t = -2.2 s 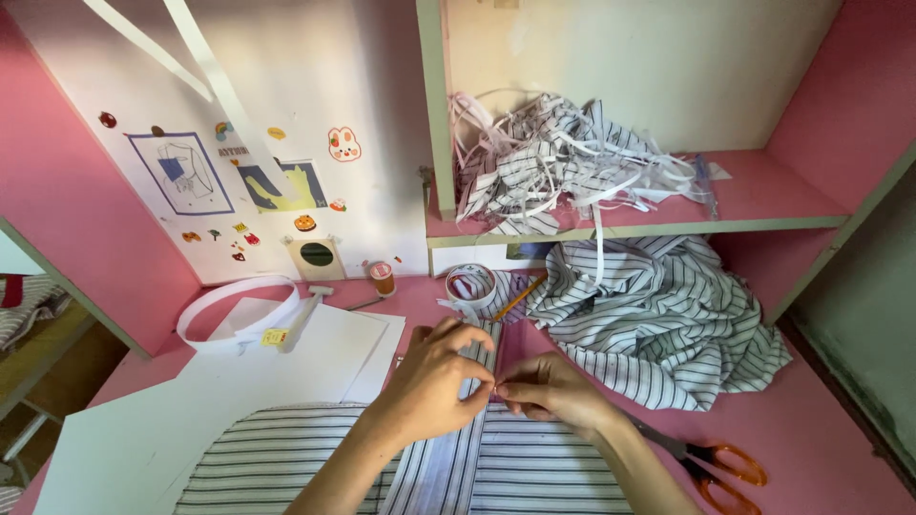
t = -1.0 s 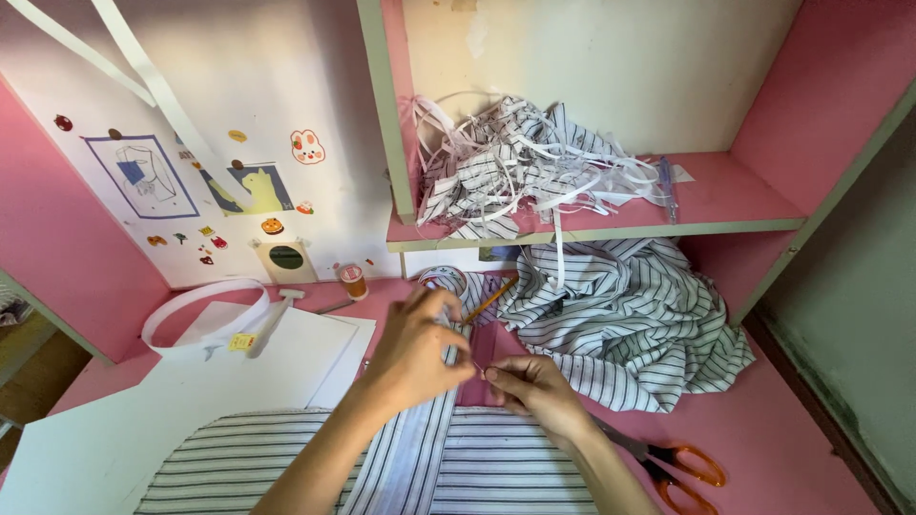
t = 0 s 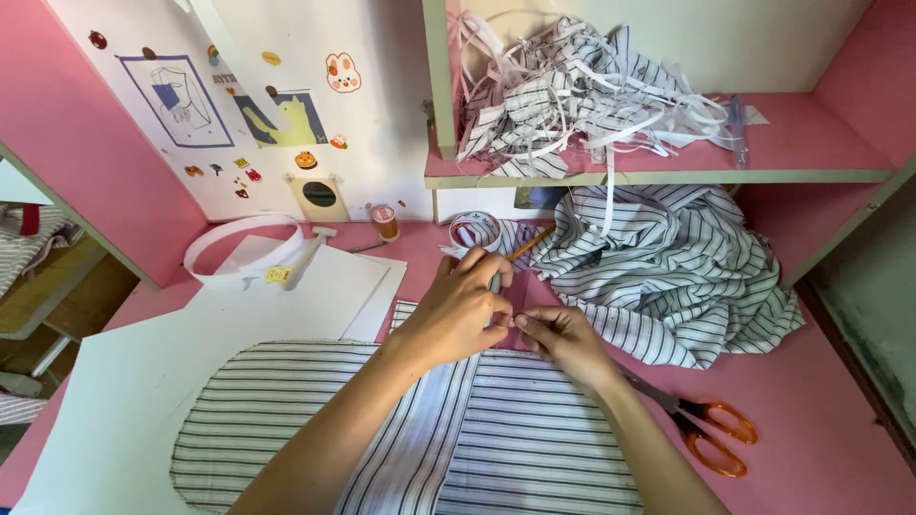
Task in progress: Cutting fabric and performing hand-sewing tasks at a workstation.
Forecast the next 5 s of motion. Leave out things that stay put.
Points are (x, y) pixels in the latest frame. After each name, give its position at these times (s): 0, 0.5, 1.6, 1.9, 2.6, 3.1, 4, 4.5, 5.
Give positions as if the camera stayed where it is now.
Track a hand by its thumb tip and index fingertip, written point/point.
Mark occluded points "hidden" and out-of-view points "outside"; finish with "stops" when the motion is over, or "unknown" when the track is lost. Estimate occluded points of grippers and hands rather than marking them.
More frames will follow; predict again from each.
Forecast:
left hand: (501, 321)/(495, 322) (494, 310)/(494, 310) (507, 315)/(506, 315) (506, 314)/(505, 314) (509, 318)/(510, 316) (503, 228)/(497, 229) (544, 60)/(535, 66) (497, 216)/(509, 172) (546, 91)/(538, 30)
right hand: (519, 322)/(510, 332) (523, 321)/(514, 330) (520, 321)/(514, 331) (523, 316)/(517, 325) (525, 316)/(522, 327) (525, 327)/(521, 336) (555, 302)/(541, 298) stops

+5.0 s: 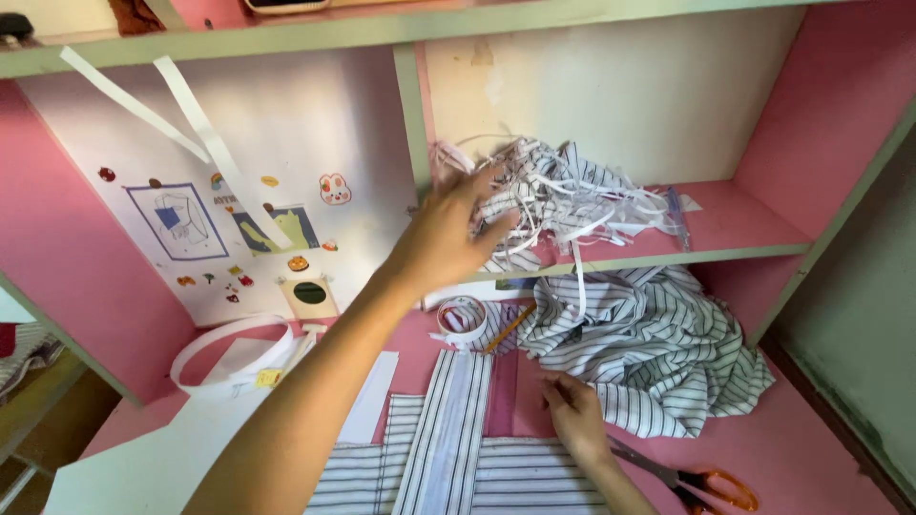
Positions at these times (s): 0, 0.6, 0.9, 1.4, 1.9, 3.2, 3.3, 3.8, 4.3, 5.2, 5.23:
left hand: (515, 216)/(502, 167) (534, 165)/(546, 127) (497, 438)/(508, 412) (501, 463)/(501, 449) outside (536, 440)/(538, 441) (533, 445)/(533, 446) (536, 449)/(536, 449) (575, 455)/(572, 458) (544, 471)/(536, 469) (543, 472)/(533, 469)
right hand: (544, 382)/(533, 379) (545, 383)/(534, 370) (580, 374)/(571, 385) (588, 424)/(585, 442) (598, 422)/(592, 433) (620, 415)/(613, 423) (621, 417)/(614, 423) (618, 414)/(608, 415) stops

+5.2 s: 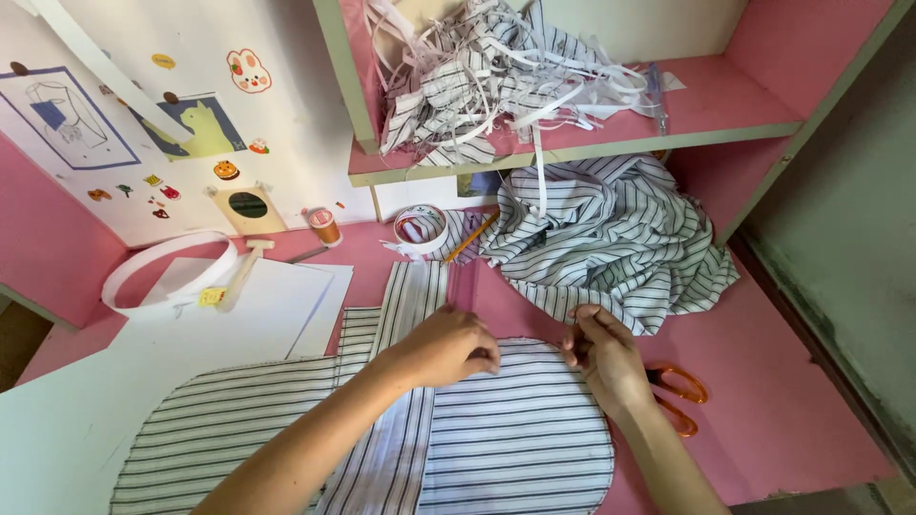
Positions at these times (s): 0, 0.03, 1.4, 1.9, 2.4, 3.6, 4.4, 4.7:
white thread spool with yellow ends: hidden hidden hidden hidden hidden (347, 256) (361, 275) (376, 279)
left hand: (497, 372)/(489, 370) (496, 373)/(487, 370) (421, 172)/(445, 90) (375, 331)/(377, 310) (294, 278)/(301, 266) (320, 276)/(328, 253) (339, 289)/(345, 285) (331, 286)/(336, 290)
right hand: (582, 314)/(575, 315) (582, 314)/(575, 316) (569, 320)/(567, 319) (517, 336)/(508, 332) (381, 306)/(385, 306) (365, 268)/(359, 276) (365, 288)/(361, 279) (377, 282)/(370, 277)

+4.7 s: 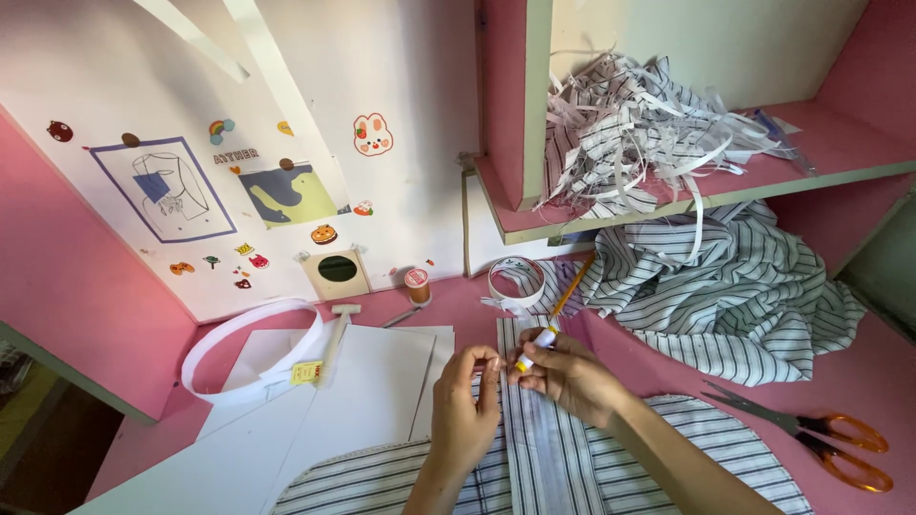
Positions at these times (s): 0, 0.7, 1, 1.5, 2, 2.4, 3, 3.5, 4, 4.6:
white thread spool with yellow ends: (535, 349) (531, 376) (532, 374) (524, 381) (538, 371) (516, 301) (514, 267) (518, 280) (522, 293) (522, 293)
left hand: (492, 361)/(494, 365) (520, 389)/(523, 386) (521, 388)/(530, 379) (504, 407)/(509, 401) (493, 395)/(498, 393) (477, 370)/(486, 374) (463, 358)/(473, 366) (481, 365)/(491, 370) (520, 381)/(526, 380) (532, 388)/(530, 382)
right hand: (527, 351)/(517, 347) (526, 370)/(494, 354) (525, 367)/(495, 350) (511, 378)/(486, 371) (522, 375)/(524, 374) (513, 311)/(506, 291) (512, 277)/(511, 261) (521, 302)/(505, 287) (530, 382)/(523, 380) (560, 338)/(553, 336)

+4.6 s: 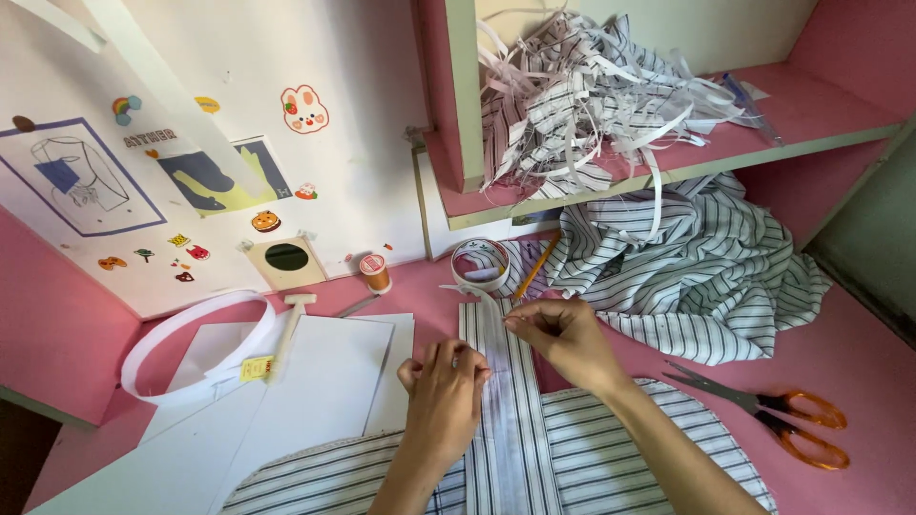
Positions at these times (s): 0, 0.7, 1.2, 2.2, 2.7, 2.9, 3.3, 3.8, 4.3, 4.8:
sewing needle: hidden hidden (476, 342) (471, 368) (470, 369) (471, 370) (470, 370) (470, 370) (463, 367) hidden
left hand: (484, 377)/(482, 370) (459, 358)/(450, 324) (469, 367)/(460, 334) (468, 371)/(466, 361) (466, 369)/(464, 359) (464, 369)/(462, 361) (465, 371)/(463, 360) (466, 371)/(463, 361) (455, 366)/(459, 359) (449, 361)/(452, 356)
right hand: (508, 326)/(502, 325) (482, 355)/(471, 356) (485, 356)/(478, 345) (477, 380)/(474, 377) (476, 380)/(475, 381) (476, 379)/(475, 382) (477, 379)/(474, 382) (475, 380)/(470, 379) (467, 379)/(459, 373) (470, 369)/(459, 363)

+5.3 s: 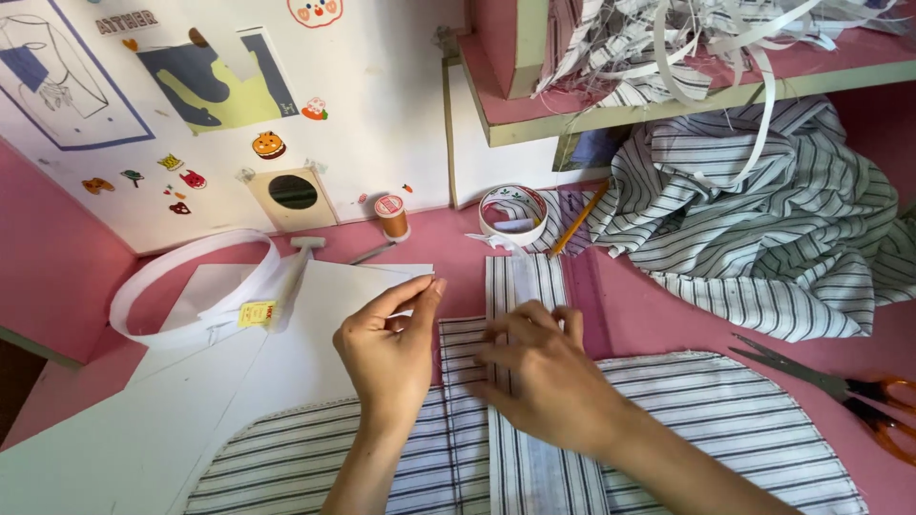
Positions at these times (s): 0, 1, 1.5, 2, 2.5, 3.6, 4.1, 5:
left hand: (434, 284)/(431, 278) (493, 311)/(490, 293) (494, 317)/(496, 296) (493, 317)/(500, 298) (493, 318)/(500, 298) (490, 320)/(497, 300) (487, 318)/(497, 299) (491, 318)/(504, 299)
right hand: (471, 393)/(470, 360) (523, 307)/(517, 301) (514, 317)/(509, 311) stops

